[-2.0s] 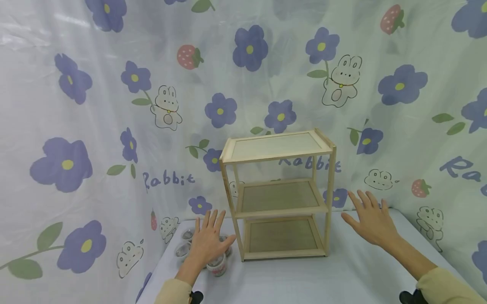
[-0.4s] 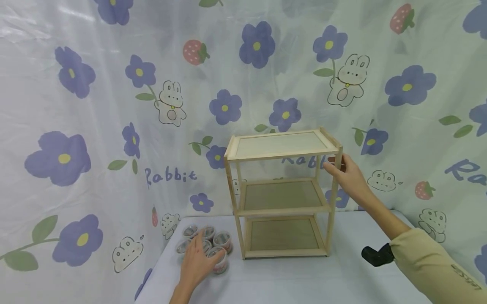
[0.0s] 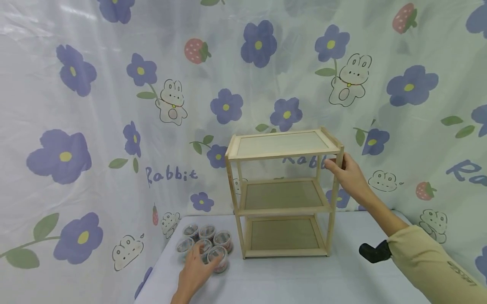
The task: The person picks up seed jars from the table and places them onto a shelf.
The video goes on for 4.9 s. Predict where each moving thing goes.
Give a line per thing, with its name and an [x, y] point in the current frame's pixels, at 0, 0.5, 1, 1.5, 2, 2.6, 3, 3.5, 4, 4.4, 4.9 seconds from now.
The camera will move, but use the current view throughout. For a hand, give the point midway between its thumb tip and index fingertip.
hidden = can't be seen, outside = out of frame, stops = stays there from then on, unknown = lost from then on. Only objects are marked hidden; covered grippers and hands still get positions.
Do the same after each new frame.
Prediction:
seed jar with red label: [218, 259] [218, 259] [220, 258] [222, 257] [222, 258] [221, 259] [217, 261] [216, 261] [214, 251] [209, 243] [207, 234]
left hand: [202, 252] [206, 257] [210, 255] [212, 254] [211, 255] [211, 256] [207, 256] [206, 256] [205, 245] [199, 236] [198, 224]
right hand: [322, 158] [321, 154] [319, 161] [326, 164] [327, 166] [327, 166] [329, 167] [330, 163] stops

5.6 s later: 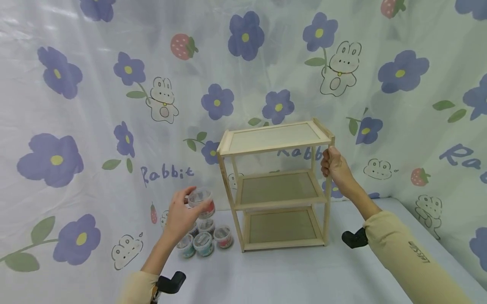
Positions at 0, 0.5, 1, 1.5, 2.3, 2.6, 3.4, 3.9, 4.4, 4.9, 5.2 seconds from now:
seed jar with red label: [201, 203] [198, 164] [222, 131] [258, 120] [307, 123] stops
left hand: [194, 195] [191, 154] [216, 119] [253, 106] [301, 109] [301, 111] [232, 119] [180, 195] [177, 238] [212, 248] [212, 244]
right hand: [323, 154] [322, 154] [322, 153] [321, 153] [320, 153] [320, 153] [321, 154] [317, 146] [318, 150] stops

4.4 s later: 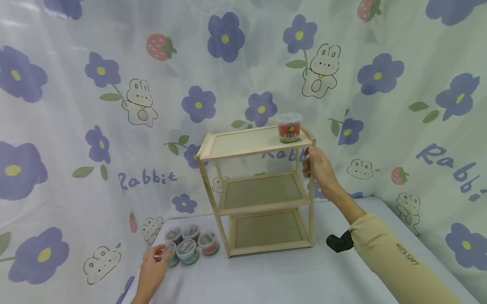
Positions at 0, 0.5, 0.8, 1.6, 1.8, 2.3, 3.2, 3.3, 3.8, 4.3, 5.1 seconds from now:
seed jar with red label: [208, 243] [208, 243] [208, 243] [207, 241] [208, 240] [209, 240] [209, 239] [209, 239] [208, 241] [202, 233] [191, 229]
left hand: [158, 248] [196, 256] [196, 251] [199, 244] [200, 244] [200, 241] [202, 239] [201, 239] [199, 240] [194, 232] [184, 226]

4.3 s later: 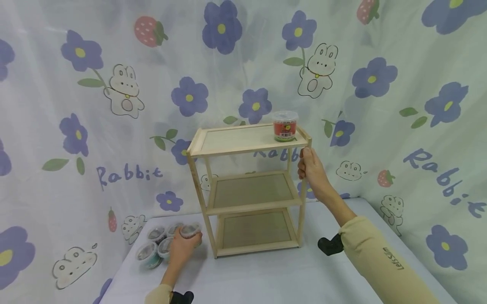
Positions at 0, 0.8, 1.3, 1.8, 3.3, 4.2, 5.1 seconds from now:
seed jar with red label: [191, 235] [179, 230] [172, 219] [165, 207] [162, 151] [198, 129] [213, 131]
left hand: [181, 232] [170, 227] [163, 215] [157, 202] [155, 146] [193, 123] [206, 127]

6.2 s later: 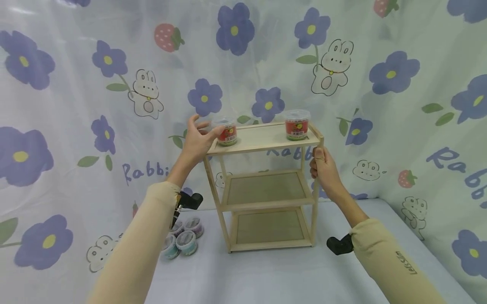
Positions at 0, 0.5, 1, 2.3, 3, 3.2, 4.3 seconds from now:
left hand: [200, 119] [186, 126] [168, 147] [148, 218] [152, 237] [155, 240] [156, 241]

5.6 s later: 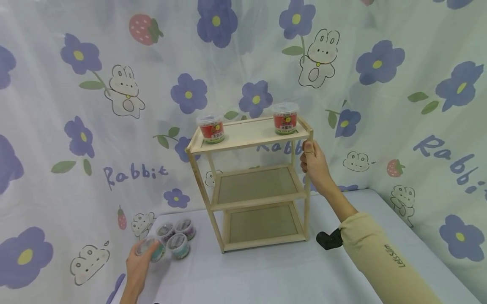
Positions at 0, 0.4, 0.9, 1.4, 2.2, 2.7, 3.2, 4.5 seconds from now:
seed jar with teal label: [151, 249] [152, 245] [165, 249] [184, 251] [214, 225] [222, 210] [229, 201] [267, 173]
left hand: [137, 241] [140, 237] [155, 241] [177, 244] [210, 219] [218, 204] [224, 194] [261, 162]

